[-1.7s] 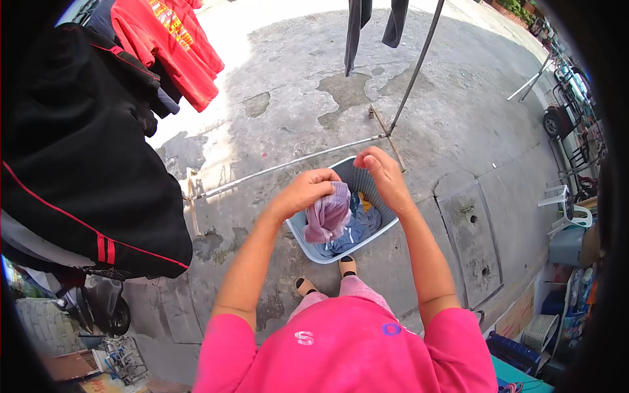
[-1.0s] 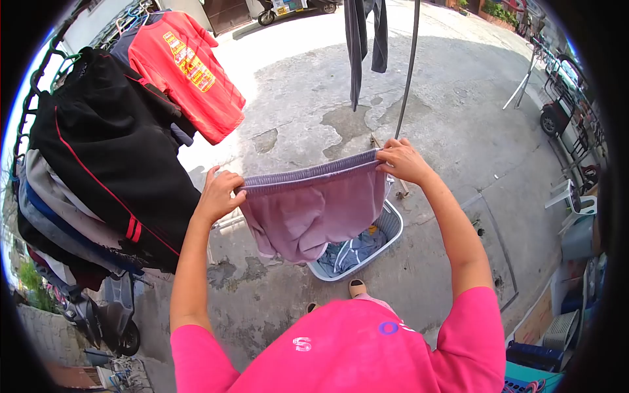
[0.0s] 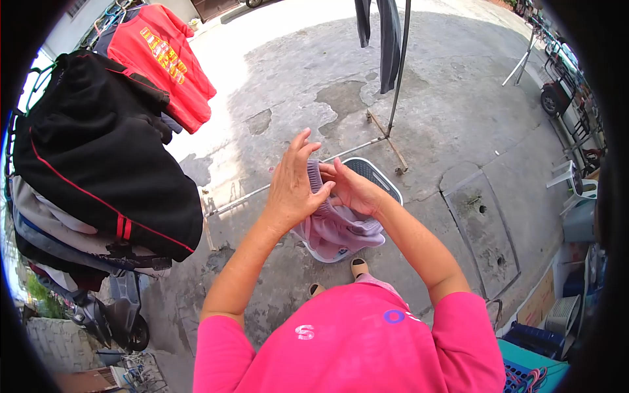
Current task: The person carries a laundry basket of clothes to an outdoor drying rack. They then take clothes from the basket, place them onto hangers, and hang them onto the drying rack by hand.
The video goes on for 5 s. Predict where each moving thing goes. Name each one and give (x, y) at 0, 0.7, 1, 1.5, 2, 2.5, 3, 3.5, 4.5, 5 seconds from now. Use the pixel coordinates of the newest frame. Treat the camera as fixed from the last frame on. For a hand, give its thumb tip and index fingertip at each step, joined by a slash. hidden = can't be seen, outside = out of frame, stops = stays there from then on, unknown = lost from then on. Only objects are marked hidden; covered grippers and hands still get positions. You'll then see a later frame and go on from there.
lilac shorts: (336, 224) (306, 161) (279, 212) (281, 240) (288, 245) (289, 251) (292, 250) (297, 249) (294, 236) (286, 223)
black plastic hanger: hidden hidden hidden hidden hidden hidden hidden outside (351, 167) (322, 132)
left hand: (328, 180)/(318, 144) (253, 156)/(258, 142) (258, 172)/(264, 160) (238, 234)/(243, 220) (259, 244)/(257, 229) (260, 250)/(260, 237) (268, 254)/(265, 242) (276, 250)/(285, 235) (282, 200)/(300, 202) (273, 211)/(286, 189)
right hand: (333, 158)/(310, 172) (308, 126)/(291, 112) unknown

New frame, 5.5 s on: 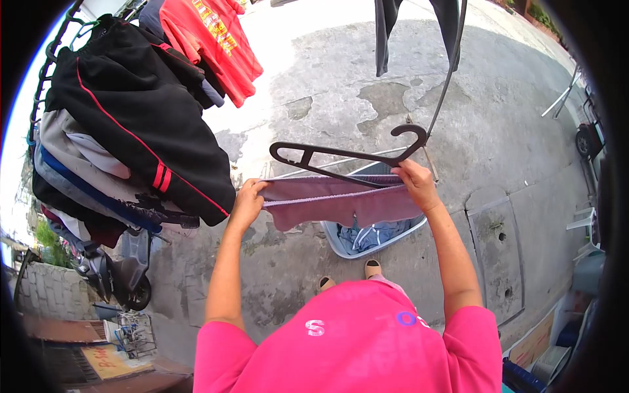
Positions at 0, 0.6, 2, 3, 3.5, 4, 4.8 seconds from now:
lilac shorts: (339, 201) (346, 194) (165, 71) stops
black plastic hanger: (354, 162) (338, 166) hidden hidden hidden outside outside
blue shorts with white trim: (369, 237) (369, 237) (369, 237) (360, 216) (350, 181) (358, 197) (329, 238)
left hand: (259, 197)/(269, 186) (278, 179)/(282, 171) (300, 274)/(303, 269) (326, 287)/(329, 282) (347, 203)/(343, 193) (295, 193)/(304, 180) (310, 215)/(314, 200)
right hand: (395, 172)/(398, 165) (355, 187)/(345, 165) (347, 121)/(344, 122) (366, 222)/(364, 219) (354, 179)/(343, 158) (435, 157)/(431, 155) unknown

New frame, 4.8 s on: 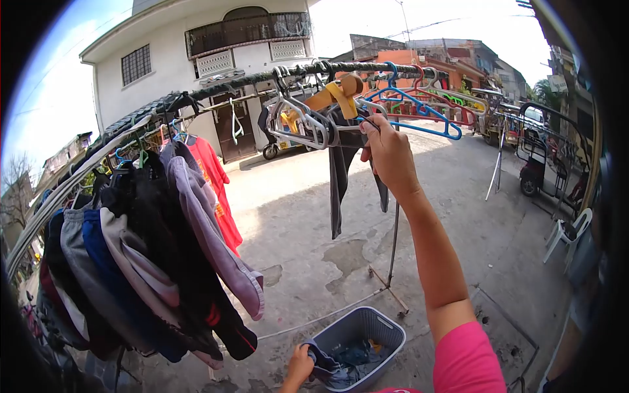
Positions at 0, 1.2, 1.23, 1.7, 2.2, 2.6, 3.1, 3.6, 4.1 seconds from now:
blue shorts with white trim: (329, 366) (357, 347) (358, 348) (358, 331) (363, 304) (365, 318) (368, 316) (344, 325) (345, 323)
black wire hanger: (352, 123) (351, 326) (353, 327) (394, 290) (359, 261) (363, 293) (349, 299) (352, 297) (345, 303)
left hand: (307, 355)/(309, 345) (355, 337)/(357, 333) (356, 339)/(359, 334) (341, 314)/(344, 302) (356, 293)/(354, 271) (293, 314)/(305, 300) (311, 292)/(316, 280) (350, 290)/(348, 291) (343, 294)/(338, 296)
right hand: (366, 125)/(363, 128) (388, 293)/(400, 274) (387, 291)/(397, 272) (433, 282)/(428, 284) (414, 284)/(407, 285) (401, 280)/(401, 279) (361, 290)/(364, 286) (380, 292)/(380, 295) (387, 298)/(389, 295)

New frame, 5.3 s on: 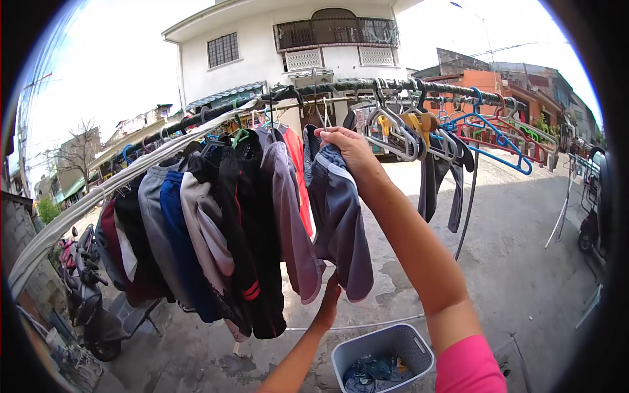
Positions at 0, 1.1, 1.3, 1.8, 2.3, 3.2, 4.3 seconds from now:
blue shorts with white trim: (339, 216) (295, 266) stops
black wire hanger: (318, 113) hidden hidden hidden (292, 122) stops
teal patterned garment: (371, 368) (371, 368) (379, 362) (386, 343) (423, 310) (395, 329) (395, 348)
left hand: (338, 284)/(338, 267) outside outside outside (377, 316)/(376, 312) (389, 321)/(393, 324) (378, 328)/(380, 324)
right hand: (324, 135)/(320, 137) (397, 364)/(400, 362) (385, 373)/(394, 368) (391, 331)/(389, 332) (442, 285)/(440, 280) (412, 323)/(413, 304) (413, 326)/(409, 321)

